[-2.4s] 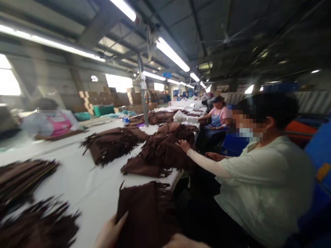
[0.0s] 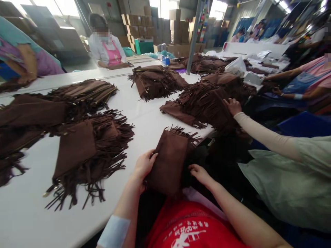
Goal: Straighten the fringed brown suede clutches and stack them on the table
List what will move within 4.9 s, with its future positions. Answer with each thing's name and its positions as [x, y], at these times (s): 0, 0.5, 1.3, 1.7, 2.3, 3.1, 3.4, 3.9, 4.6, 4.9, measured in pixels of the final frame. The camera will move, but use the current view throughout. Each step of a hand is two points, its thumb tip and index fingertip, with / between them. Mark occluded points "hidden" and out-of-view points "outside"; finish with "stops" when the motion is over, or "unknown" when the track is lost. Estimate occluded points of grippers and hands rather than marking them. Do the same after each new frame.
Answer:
fringed brown suede clutch: [169, 162] [167, 164] [167, 164] [168, 164] [166, 162] [167, 163] [166, 163] [167, 163] [159, 164] [159, 163]
left hand: [156, 155]/[158, 152] [155, 155]/[157, 152] [155, 154]/[156, 152] [155, 154]/[156, 152] [155, 153]/[155, 152] [155, 153]/[155, 152] [155, 154]/[156, 153] [154, 153]/[154, 152] [146, 147]/[145, 152] [146, 148]/[145, 153]
right hand: [191, 175]/[187, 171] [185, 177]/[181, 175] [189, 169]/[188, 171] [197, 163]/[195, 163] [207, 158]/[203, 157] [186, 168]/[184, 168] [199, 161]/[197, 161] [182, 163]/[179, 162] [186, 169]/[183, 163] [177, 162]/[178, 168]

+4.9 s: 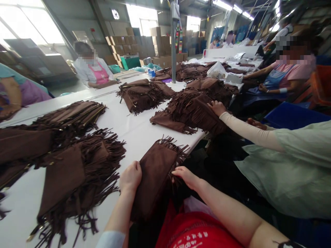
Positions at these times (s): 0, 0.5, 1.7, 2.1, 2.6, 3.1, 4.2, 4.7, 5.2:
left hand: [138, 163]/[139, 168] [138, 163]/[138, 168] [143, 164]/[143, 169] [143, 164]/[142, 169] [143, 164]/[143, 169] [143, 164]/[143, 170] [149, 159]/[143, 153] stops
right hand: [172, 173]/[174, 179] [172, 178]/[173, 181] [174, 183]/[174, 186] [184, 181]/[182, 182] [179, 177]/[176, 176] [197, 167]/[194, 167] [179, 177]/[176, 176] [179, 180]/[183, 180] [179, 181]/[184, 181]

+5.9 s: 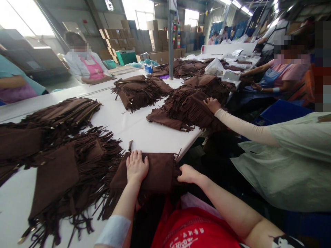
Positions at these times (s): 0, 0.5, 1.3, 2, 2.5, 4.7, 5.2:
fringed brown suede clutch: [56, 176] [56, 176] [56, 176] [56, 176] [56, 176] [58, 182] [123, 179]
left hand: [145, 158]/[140, 152] [145, 157]/[140, 151] [145, 157]/[140, 152] [144, 157]/[139, 152] [143, 159]/[139, 152] [75, 183]/[47, 190] [133, 201]/[133, 185]
right hand: [179, 179]/[181, 178] [187, 165]/[183, 161] [180, 173]/[174, 171] [182, 189]/[181, 191] [175, 158]/[177, 159] unknown

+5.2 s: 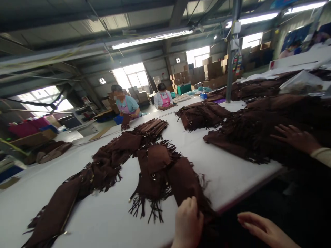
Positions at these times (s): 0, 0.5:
fringed brown suede clutch: [186, 187] [212, 203]
left hand: [196, 211]/[195, 197] [198, 196]/[185, 186]
right hand: [247, 229]/[240, 222] [225, 209]/[220, 207]

